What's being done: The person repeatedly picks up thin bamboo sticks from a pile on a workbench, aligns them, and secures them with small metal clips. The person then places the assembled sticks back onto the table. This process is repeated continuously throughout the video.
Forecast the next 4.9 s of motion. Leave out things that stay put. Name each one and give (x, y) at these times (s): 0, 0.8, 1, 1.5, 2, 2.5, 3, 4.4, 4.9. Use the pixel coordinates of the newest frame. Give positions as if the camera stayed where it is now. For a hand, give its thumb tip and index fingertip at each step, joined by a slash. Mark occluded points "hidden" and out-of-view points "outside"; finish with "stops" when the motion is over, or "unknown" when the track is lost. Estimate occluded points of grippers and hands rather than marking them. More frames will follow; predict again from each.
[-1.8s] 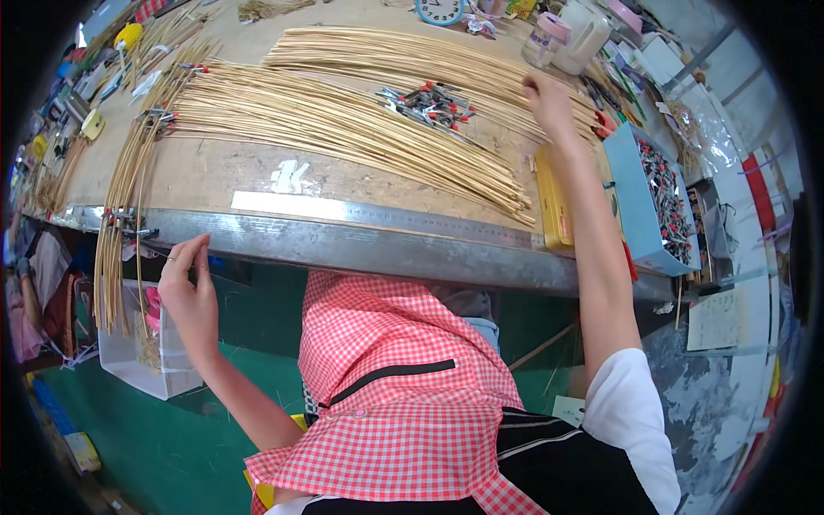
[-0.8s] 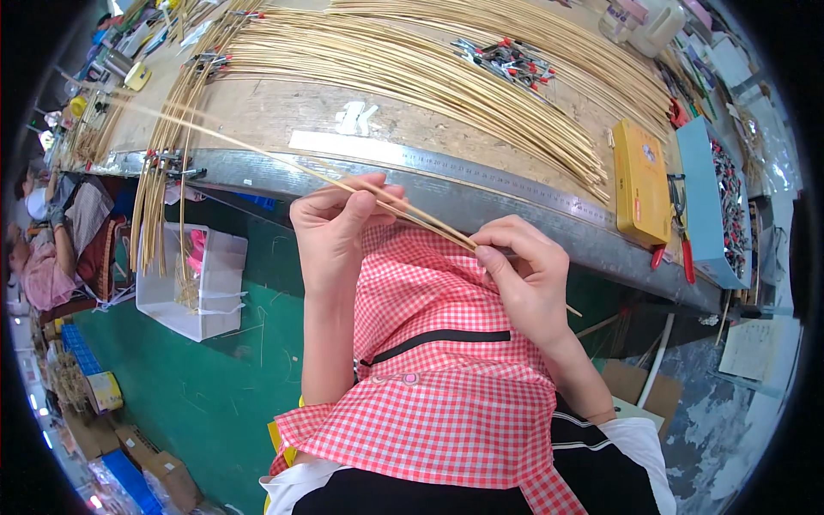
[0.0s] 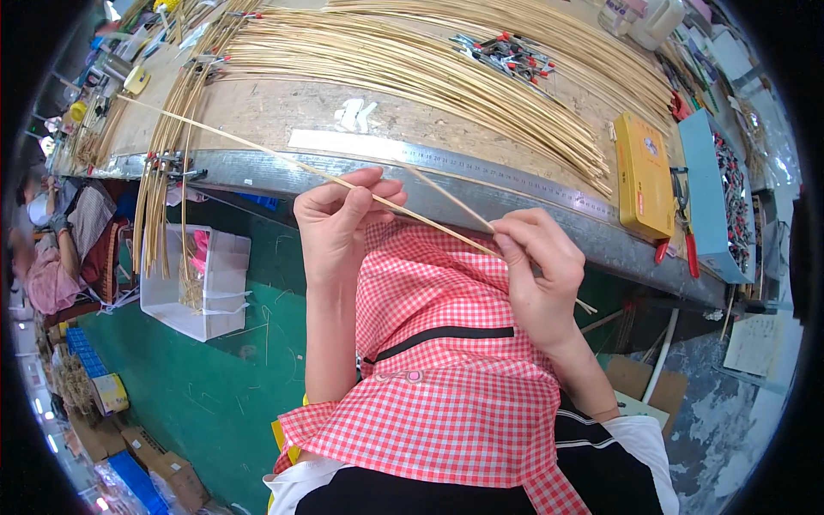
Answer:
bunch of thin bamboo sticks: (348, 185) (357, 188) (357, 186) (359, 190) (349, 192) (328, 182) (314, 173) (367, 179) (377, 162)
left hand: (362, 190)/(374, 171) (355, 182)/(366, 176) (355, 181)/(368, 172) (355, 183)/(366, 170) (342, 183)/(355, 174) (344, 180)/(357, 174) (352, 178)/(364, 173) (382, 177)/(389, 173) (396, 173)/(406, 171)
right hand: (503, 237)/(501, 227) (508, 235)/(506, 226) (501, 238)/(500, 228) (478, 259)/(473, 241) (511, 134)/(515, 131) (520, 126)/(519, 124) (563, 166)/(566, 162) (546, 214)/(549, 210) (551, 210)/(551, 206)

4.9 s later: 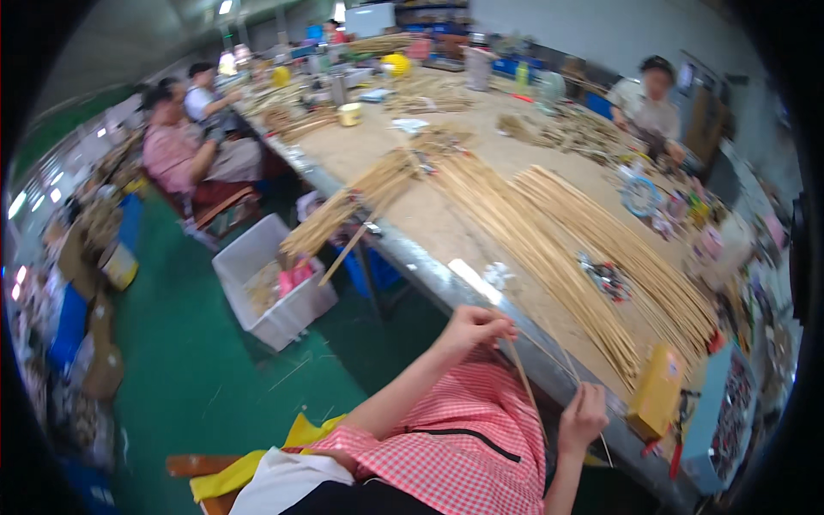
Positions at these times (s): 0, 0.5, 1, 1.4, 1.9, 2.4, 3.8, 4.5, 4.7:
right hand: (582, 389)/(583, 387) (583, 388)/(585, 385) (583, 388)/(584, 385) (584, 389)/(585, 386) (559, 399)/(560, 393) (562, 400)/(562, 396) (587, 387)/(588, 385) (546, 391)/(548, 386) (541, 393)/(543, 388)

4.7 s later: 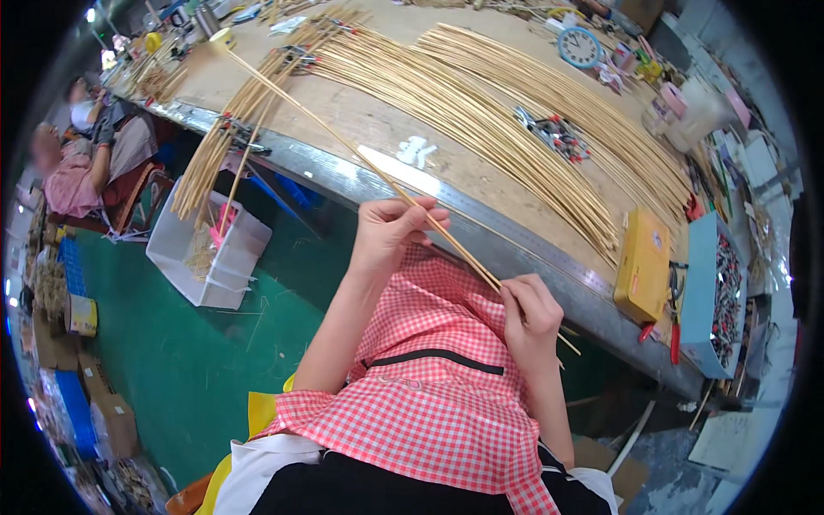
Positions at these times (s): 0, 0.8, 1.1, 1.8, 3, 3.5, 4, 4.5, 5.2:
bunch of thin bamboo sticks: (406, 197) (403, 213) (477, 139) (498, 119) (520, 117) (571, 158) (588, 171) (612, 218) (566, 249)
small metal clip: hidden hidden hidden hidden (550, 187) (520, 221) (514, 240) hidden hidden
left hand: (423, 206)/(431, 202) (397, 203)/(406, 190) (487, 226)/(495, 203) (469, 202)/(476, 193) (439, 220)/(449, 222) (469, 247)/(477, 246) (467, 256)/(477, 259) (454, 260)/(469, 221) (466, 260)/(473, 250)
right hand: (507, 291)/(508, 285) (483, 302)/(485, 294) (486, 153)/(487, 144) (493, 161)/(494, 159) (554, 198)/(545, 177) (525, 234)/(517, 215) (563, 221)/(559, 201) (455, 260)/(449, 251) (574, 248)/(571, 237)

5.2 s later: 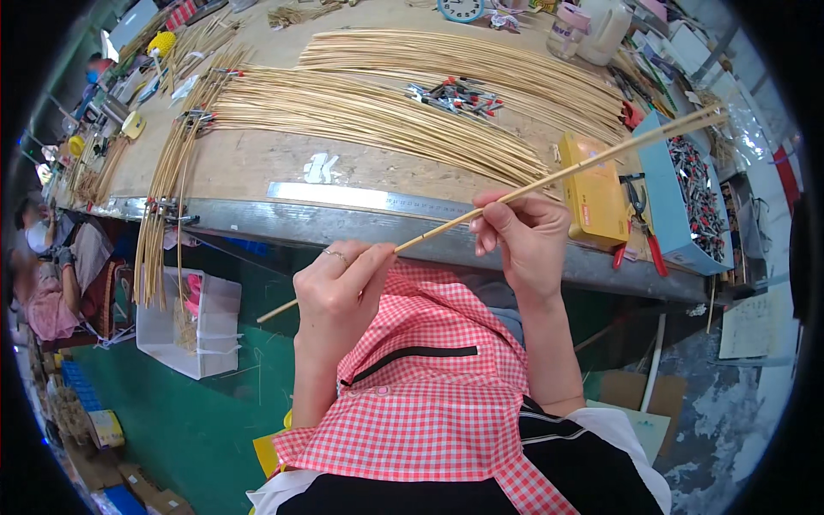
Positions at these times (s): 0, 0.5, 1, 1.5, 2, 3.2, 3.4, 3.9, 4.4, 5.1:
bunch of thin bamboo sticks: (479, 211) (504, 210) (405, 152) (393, 171) (417, 189) (462, 221) (448, 229) (413, 239) (432, 250) (401, 231)
small metal clip: hidden hidden hidden (442, 149) (427, 235) (425, 258) (389, 287) hidden hidden hidden
left hand: (386, 259)/(386, 247) (402, 272)/(411, 270) (342, 236)/(352, 235) (344, 234)/(354, 233) (370, 237)/(377, 237) (376, 248)/(388, 231) (378, 257)/(383, 226) (386, 265)/(383, 256) (394, 280)/(395, 266) (367, 248)/(376, 264)
right hand: (485, 208)/(478, 198) (423, 263)/(418, 250) (449, 97)/(446, 95) (446, 148)/(447, 139) (434, 243)/(422, 225) (463, 217)/(454, 211) (412, 248)/(404, 242) (434, 253)/(431, 238) (458, 233)/(452, 226) (396, 247)/(387, 242)

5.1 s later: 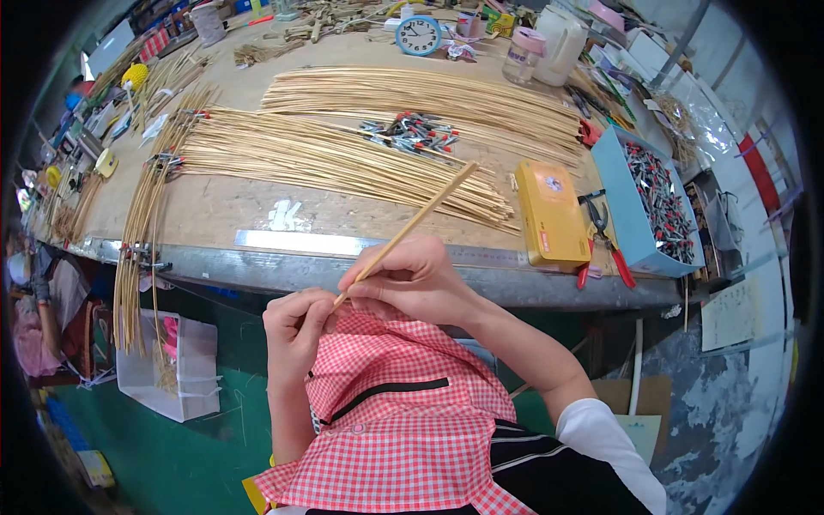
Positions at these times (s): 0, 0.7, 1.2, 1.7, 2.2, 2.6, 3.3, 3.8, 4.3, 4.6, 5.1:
bunch of thin bamboo sticks: (360, 278) (306, 280) (314, 289) (327, 299) (375, 308) (336, 299) (205, 180) (125, 208) (138, 232) (154, 209) (141, 223)
small metal clip: hidden hidden (242, 402) (232, 403) (254, 380) hidden hidden hidden hidden hidden hidden
small metal clip: hidden hidden hidden (276, 359) (287, 328) (295, 305) (193, 247) hidden hidden hidden hidden
small metal clip: hidden hidden hidden (366, 286) (446, 290) (531, 284) (290, 91) hidden hidden hidden hidden
left hand: (330, 296)/(340, 309) (303, 283)/(314, 291) (321, 282)/(326, 287) (340, 289)/(340, 289) (350, 300)/(354, 287) (216, 292)/(216, 282) (162, 301)/(158, 298) (131, 288)/(124, 280) (162, 289)/(157, 282) (151, 290)/(148, 283) (201, 285)/(201, 279)
right hand: (355, 295)/(347, 290) (427, 142)/(424, 139) (380, 290)/(363, 276) (372, 289)/(358, 278) (481, 249)/(475, 243) (665, 240)/(657, 234) (644, 236)/(635, 221) (625, 232)/(616, 221) (613, 230)/(603, 218) (580, 215)/(570, 209) (506, 133)/(502, 129)

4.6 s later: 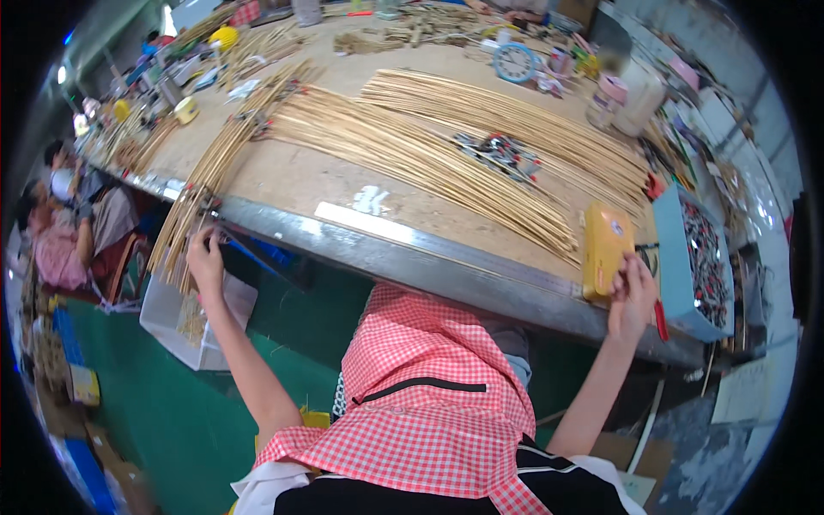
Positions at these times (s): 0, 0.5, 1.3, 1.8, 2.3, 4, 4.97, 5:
bunch of thin bamboo sticks: hidden hidden hidden (438, 156) (336, 248) (343, 259) stops
left hand: (212, 236)/(210, 229) (273, 242)/(274, 237) (309, 247)/(312, 243) (333, 248)/(337, 227) (350, 250)/(361, 251) (338, 249)/(346, 243) stops
right hand: (635, 261)/(627, 254) (582, 173)/(579, 168) (594, 136)/(598, 136) (538, 218)/(531, 224) (465, 315)/(458, 314) (544, 244)/(544, 240) (479, 332)/(478, 317) (476, 331)/(476, 317)

